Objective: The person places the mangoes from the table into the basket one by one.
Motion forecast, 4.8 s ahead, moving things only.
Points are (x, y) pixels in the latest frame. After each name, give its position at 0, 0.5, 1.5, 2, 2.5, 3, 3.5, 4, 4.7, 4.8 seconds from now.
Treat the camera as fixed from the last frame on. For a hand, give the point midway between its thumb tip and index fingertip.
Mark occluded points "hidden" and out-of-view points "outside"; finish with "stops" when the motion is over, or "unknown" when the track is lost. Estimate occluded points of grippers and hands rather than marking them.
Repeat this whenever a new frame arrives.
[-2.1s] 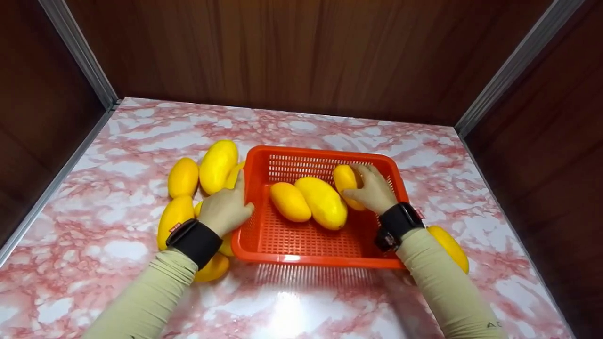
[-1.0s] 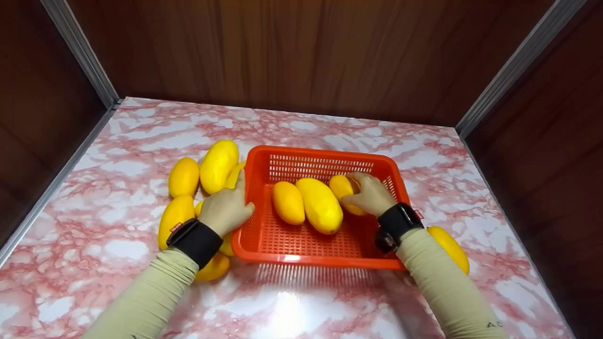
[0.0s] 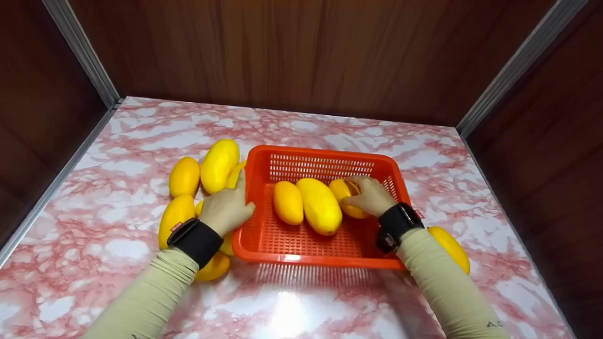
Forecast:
right hand: (348, 187) (349, 185) (378, 162) (409, 169) (425, 204) (430, 221) (432, 229) (433, 232) stops

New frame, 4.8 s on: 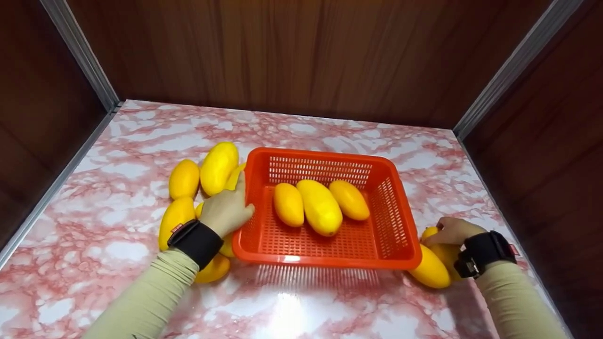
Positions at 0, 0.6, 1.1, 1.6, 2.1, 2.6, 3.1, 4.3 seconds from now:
yellow mango: (445, 251) (440, 240) (438, 240) (437, 238) (437, 217) (436, 196) (433, 183) (382, 173)
right hand: (434, 236) (431, 225) (429, 221) (427, 223) (431, 201) (435, 179) (432, 164) (382, 153)

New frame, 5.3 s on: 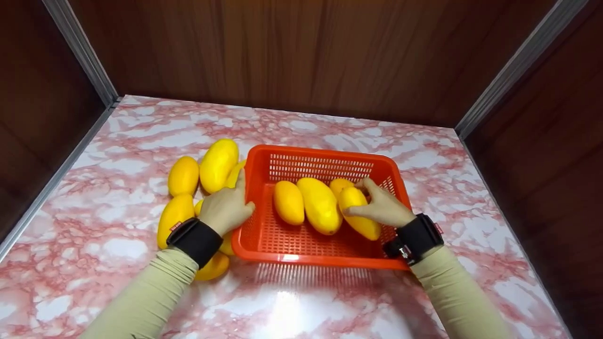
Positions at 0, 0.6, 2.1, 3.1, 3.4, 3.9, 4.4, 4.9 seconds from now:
yellow mango: (359, 213) (360, 227) (359, 233) stops
right hand: (353, 197) (352, 215) (350, 218) (379, 197) (393, 195) (414, 202) (416, 226) (410, 246)

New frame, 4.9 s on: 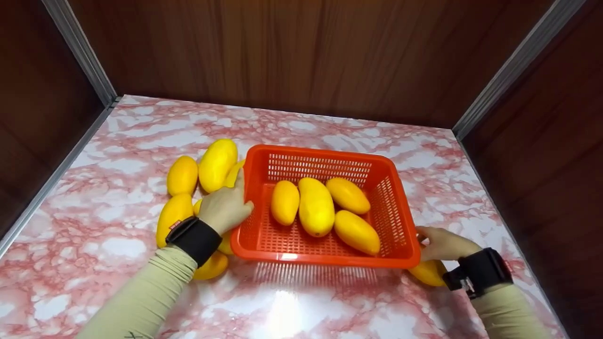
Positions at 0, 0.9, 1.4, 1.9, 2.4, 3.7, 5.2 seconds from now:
yellow mango: (429, 268) (428, 269) (430, 257) (429, 226) (435, 198) (390, 168) (332, 225)
right hand: (408, 246) (407, 256) (411, 243) (421, 212) (433, 182) (392, 152) (330, 224)

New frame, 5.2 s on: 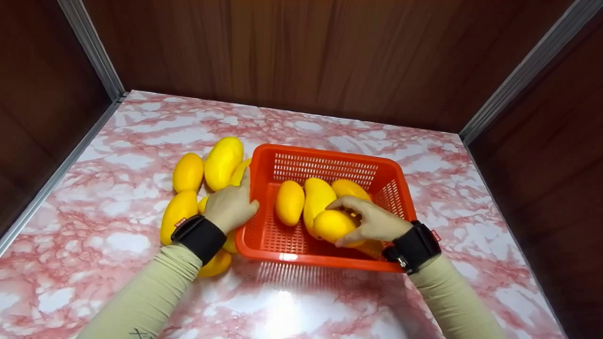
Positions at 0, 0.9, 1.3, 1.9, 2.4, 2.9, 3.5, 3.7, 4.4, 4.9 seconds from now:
yellow mango: (337, 227) (336, 243) stops
left hand: (256, 180) (256, 179) (256, 179) (256, 179) (256, 179) (255, 179) (255, 179) (256, 179) (258, 182) (245, 187)
right hand: (335, 225) (333, 241) (333, 241) (344, 217) (386, 178) (407, 178) (400, 183) stops

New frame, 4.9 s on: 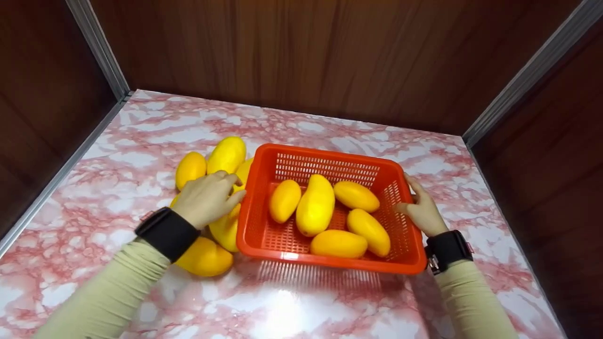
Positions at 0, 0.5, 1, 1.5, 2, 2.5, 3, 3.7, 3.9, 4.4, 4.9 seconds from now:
yellow mango: (203, 257) (203, 257) (203, 257) (213, 254) (219, 256) (223, 248) (260, 218) (285, 237) stops
left hand: (247, 186) (230, 228) (220, 255) (211, 254) (216, 258) (222, 251) (260, 219) (290, 230) (293, 231) (293, 228) (284, 229)

